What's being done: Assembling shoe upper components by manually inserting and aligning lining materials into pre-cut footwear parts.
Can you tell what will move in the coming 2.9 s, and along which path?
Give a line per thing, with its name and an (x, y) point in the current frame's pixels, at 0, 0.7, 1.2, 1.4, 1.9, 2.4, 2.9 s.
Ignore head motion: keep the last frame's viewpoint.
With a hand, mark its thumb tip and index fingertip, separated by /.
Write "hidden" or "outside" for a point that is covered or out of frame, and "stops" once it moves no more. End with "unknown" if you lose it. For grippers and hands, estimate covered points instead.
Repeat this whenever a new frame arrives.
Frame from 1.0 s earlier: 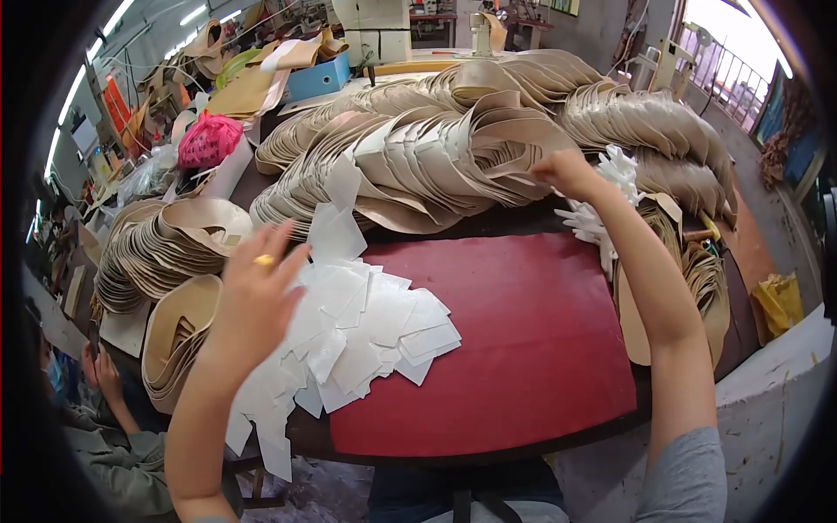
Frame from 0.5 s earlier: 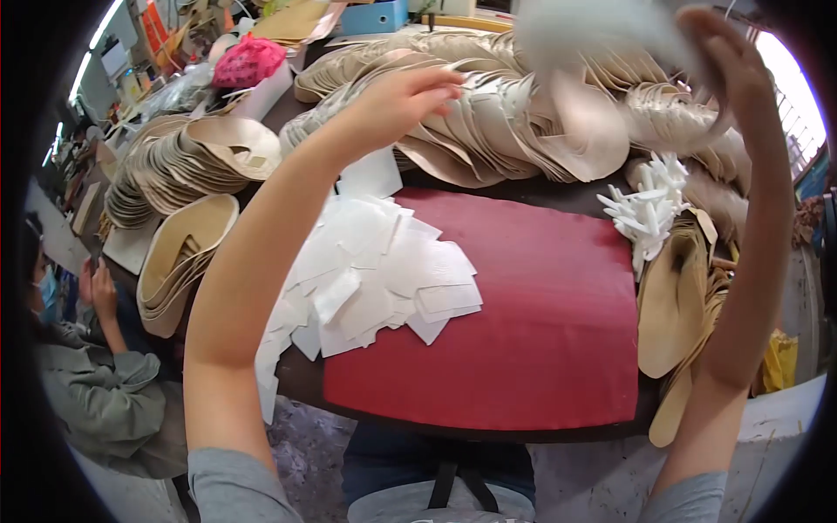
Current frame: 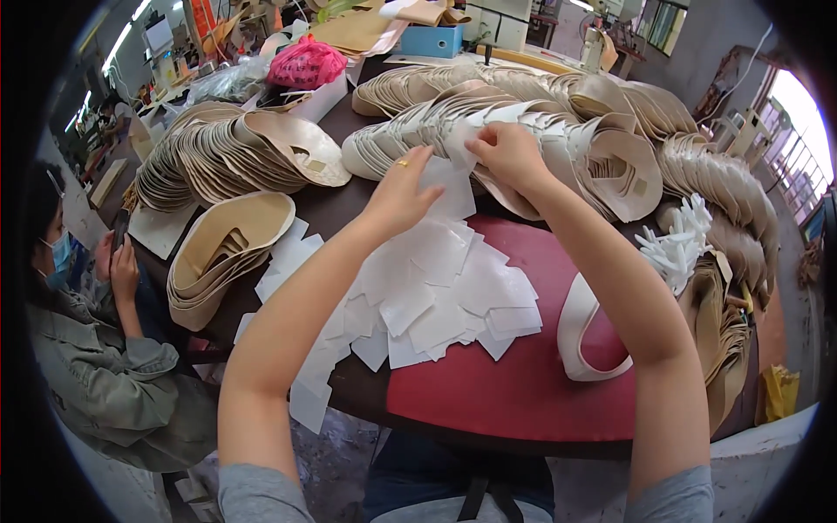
white and beige shoe upper: (586, 333) (586, 333) (586, 333) (586, 333) (586, 333) (622, 294) (604, 269)
white two-winged lining piece: (460, 146) (447, 146) (420, 144) (473, 104) (657, 321) (747, 448) (758, 414)
white lining piece: (449, 196) (427, 222) (406, 237) (389, 236) (462, 228) stops
left hand: (438, 194)/(432, 158) (417, 212)/(400, 160) (390, 203)/(373, 157) (367, 212)/(344, 165) (536, 391)/(542, 344) (675, 443)/(688, 376) (708, 453)/(730, 408)
right hand: (480, 148)/(484, 155) (466, 138)/(462, 142) (458, 128)/(457, 124) (517, 96)/(512, 97) (644, 345)/(634, 323) (696, 456)/(703, 433) (738, 426)/(766, 394)

